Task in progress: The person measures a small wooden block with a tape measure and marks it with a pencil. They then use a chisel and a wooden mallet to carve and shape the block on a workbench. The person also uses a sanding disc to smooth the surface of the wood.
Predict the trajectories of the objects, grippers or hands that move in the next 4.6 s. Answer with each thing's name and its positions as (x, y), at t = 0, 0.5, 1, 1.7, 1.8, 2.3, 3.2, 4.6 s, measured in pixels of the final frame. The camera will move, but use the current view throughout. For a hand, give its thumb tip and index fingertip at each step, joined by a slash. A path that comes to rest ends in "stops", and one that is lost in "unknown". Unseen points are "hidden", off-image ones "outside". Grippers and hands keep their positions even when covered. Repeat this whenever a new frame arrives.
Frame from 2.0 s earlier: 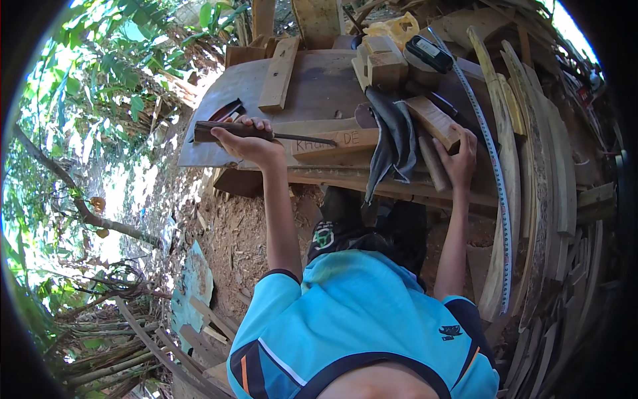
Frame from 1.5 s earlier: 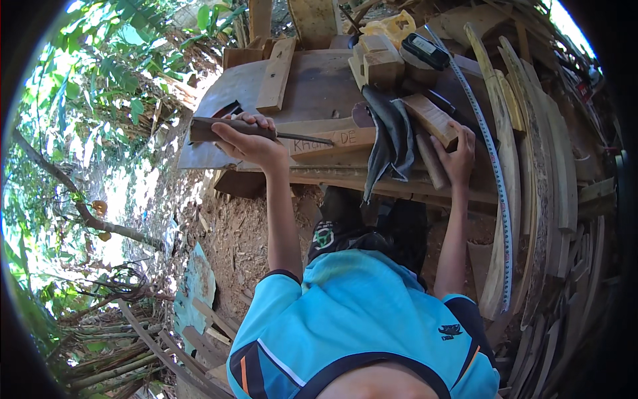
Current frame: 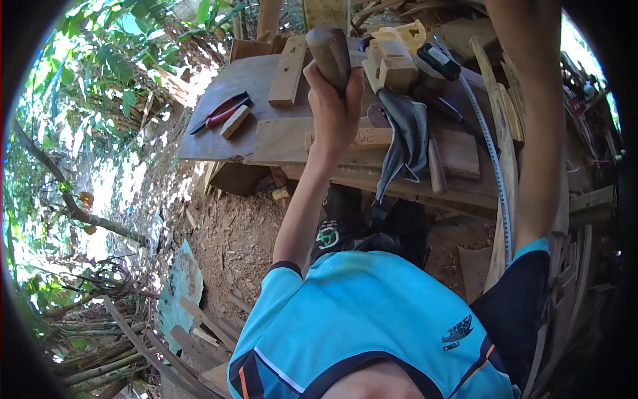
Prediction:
round file with dark wooden handle: (333, 64) (280, 109) (269, 137) (334, 96) (286, 132) stops
thick wooden mallet block: (359, 37) (384, 72) (406, 115) (410, 134) (409, 134) stops
narrow wooden block with handwriting: (353, 140) (353, 140) (353, 140) (353, 140) (358, 139) (324, 117) (334, 102) (361, 66)
left hand: (355, 71)/(334, 71) (267, 90)/(263, 91) (234, 121)/(243, 119) (353, 109)/(349, 97) (352, 145)/(353, 125) (333, 131)/(316, 109) (334, 102)/(338, 105) (369, 59)/(342, 62)

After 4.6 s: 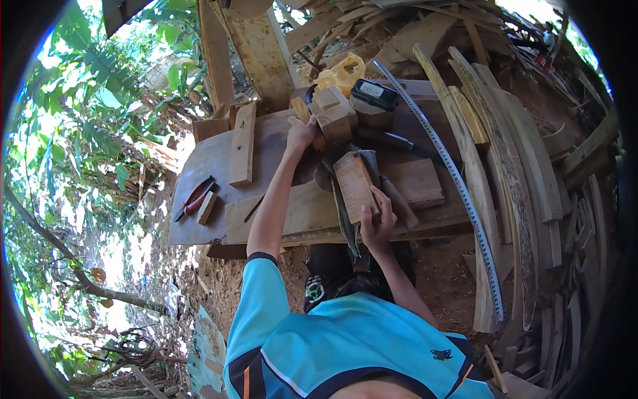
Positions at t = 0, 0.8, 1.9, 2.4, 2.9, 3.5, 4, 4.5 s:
left hand: (313, 112)/(292, 121) (297, 122)/(298, 122) (306, 122)/(309, 121) (299, 124)/(303, 134) (292, 125)/(299, 126) (305, 126)/(309, 128) (307, 127)/(305, 135) (297, 121)/(302, 124)

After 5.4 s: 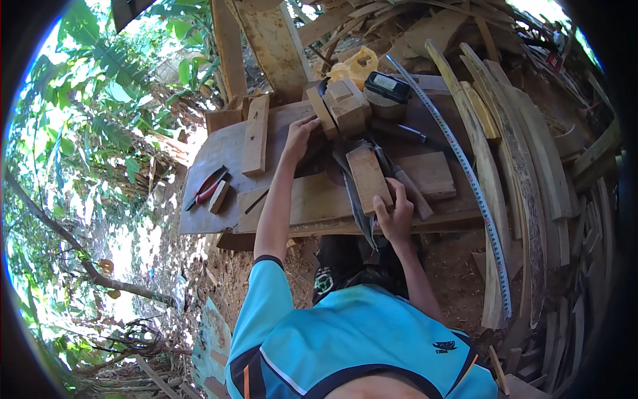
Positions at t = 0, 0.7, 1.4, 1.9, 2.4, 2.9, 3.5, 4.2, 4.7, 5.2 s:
thick wooden mallet block: (369, 180) (377, 194) (508, 222) (492, 219) (491, 223) (494, 229) (496, 238) (489, 239) (477, 239) (475, 241)
narrow wooden block with handwriting: (322, 113) (312, 119) (299, 88) (313, 84) (319, 86) (326, 71) (340, 77) (326, 53) (350, 72) (357, 84)
grey cloth rag: (355, 199) (348, 195) (481, 199) (462, 198) (462, 203) (470, 210) (473, 218) (464, 220) (452, 220) (451, 222)
left hand: (317, 120)/(323, 116) (317, 115)/(320, 118) (311, 84)/(299, 94) (326, 82)/(310, 89) (323, 85)/(320, 92) (318, 88)/(319, 77) (339, 86)/(337, 74) (315, 47)/(295, 32) (342, 56)/(323, 57) (343, 68)/(325, 70)
right hand: (377, 196)/(386, 180) (393, 207)/(401, 191) (524, 258)/(529, 234) (511, 248)/(512, 226) (507, 249)/(510, 231) (508, 255)/(511, 239) (511, 263)/(512, 245) (504, 264)/(506, 245) (494, 263)/(495, 245) (492, 263)/(493, 248)

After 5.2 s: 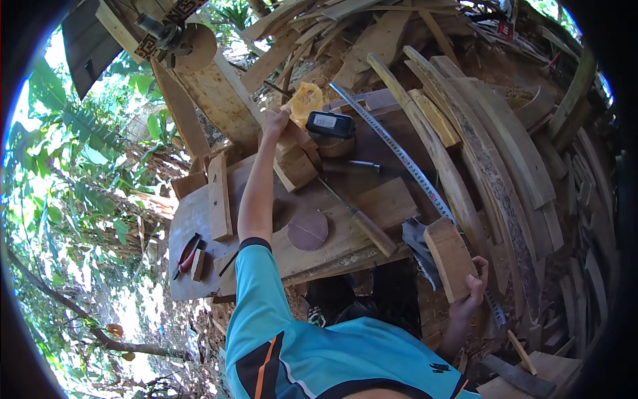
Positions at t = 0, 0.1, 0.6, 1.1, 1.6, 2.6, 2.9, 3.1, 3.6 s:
thick wooden mallet block: (452, 259) (449, 258) (447, 258) (443, 257) (446, 258) (440, 265) (437, 270) (458, 270) (431, 247)
grey cloth rag: (420, 250) (417, 251) (414, 251) (410, 251) (412, 253) (404, 261) (399, 263) (425, 252) (391, 248)
left hand: (288, 110)/(273, 115) (288, 110)/(274, 116) (290, 107)/(276, 113) (292, 105)/(280, 108) (265, 127)/(267, 122) (281, 139)/(276, 129) (253, 144)/(245, 133) (271, 191)/(267, 176) (339, 246)/(325, 221)
right hand: (474, 278)/(473, 260) (472, 278)/(472, 258) (471, 276)/(468, 256) (464, 277)/(465, 255) (469, 277)/(468, 257) (463, 285)/(463, 263) (463, 292)/(463, 267) (480, 296)/(475, 269) (449, 277)/(429, 257)

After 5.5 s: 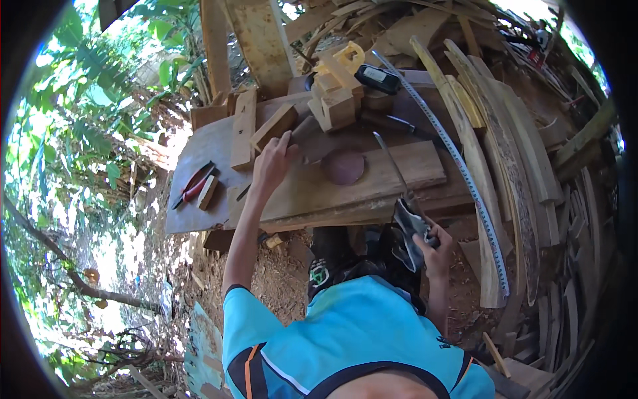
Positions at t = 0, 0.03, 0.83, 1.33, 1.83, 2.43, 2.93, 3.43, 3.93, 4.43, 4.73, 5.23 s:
round file with dark wooden handle: (287, 146) (289, 143) (326, 217) (222, 117) (265, 119) (259, 129) stops
file with pale wooden handle: (409, 195) (414, 195) (343, 231) (221, 128) (259, 124) (249, 132) stops
thick wooden mallet block: (273, 127) (273, 127) (273, 127) (273, 127) (273, 127) (273, 127) (285, 140) (276, 141) stops
grey cloth rag: (412, 232) (416, 233) (372, 252) (426, 244) (422, 253) (419, 255) (420, 263) (416, 253) (370, 179) (283, 197) (302, 162) (227, 224)
round reddish sanding disc: (343, 166) (343, 166) (343, 166) (343, 166) (343, 166) (343, 166) (343, 166) (347, 166) (262, 216) (242, 245) (251, 241) (249, 244)
left hand: (299, 150)/(290, 135) (303, 149)/(293, 132) (349, 238)/(346, 217) (245, 111)/(229, 113) (281, 113)/(261, 112) (246, 129)/(239, 123) (285, 150)/(281, 136) (338, 168)/(329, 148) (247, 229)/(254, 228) (224, 247)/(229, 240) (236, 228)/(242, 238) (240, 232)/(238, 245)
right hand: (415, 235)/(425, 240) (418, 237)/(428, 243) (396, 246)/(408, 241) (439, 247)/(449, 242) (436, 251)/(448, 247) (431, 253)/(443, 247) (432, 259)/(440, 252) (432, 247)/(437, 236) (349, 186)/(336, 172) (279, 222)/(263, 215) (260, 207)/(240, 201) (247, 203)/(223, 206)

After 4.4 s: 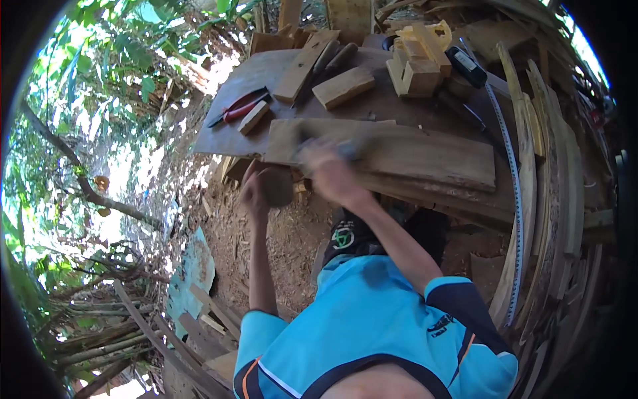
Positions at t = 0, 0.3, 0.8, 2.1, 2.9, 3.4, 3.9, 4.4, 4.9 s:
grey cloth rag: (334, 148) (365, 118) (266, 160) (469, 153) (494, 133) (416, 133) (394, 121) (363, 159) (455, 154)
round reddish sanding disc: (274, 186) (286, 184) (283, 187) (291, 132) (271, 195) (216, 267) (204, 298) (206, 290) (160, 297)
wide flat wooden plank: (384, 150) (384, 150) (384, 150) (384, 150) (371, 181) (323, 232) (303, 252) (297, 255) (309, 256)
left hand: (252, 183)/(259, 177) (271, 166)/(274, 179) (274, 172)/(268, 185) (292, 131)/(285, 119) (265, 204)/(274, 189) (214, 267)/(219, 256) (209, 290)/(189, 283) (201, 285)/(198, 280) (155, 295)/(142, 295)
right hand: (322, 172)/(307, 160) (306, 151)/(286, 139) (293, 143)/(266, 139) (448, 169)/(446, 151) (491, 138)/(495, 119) (435, 138)/(415, 118) (383, 163)/(353, 155) (379, 151)/(352, 134) (466, 178)/(455, 161)

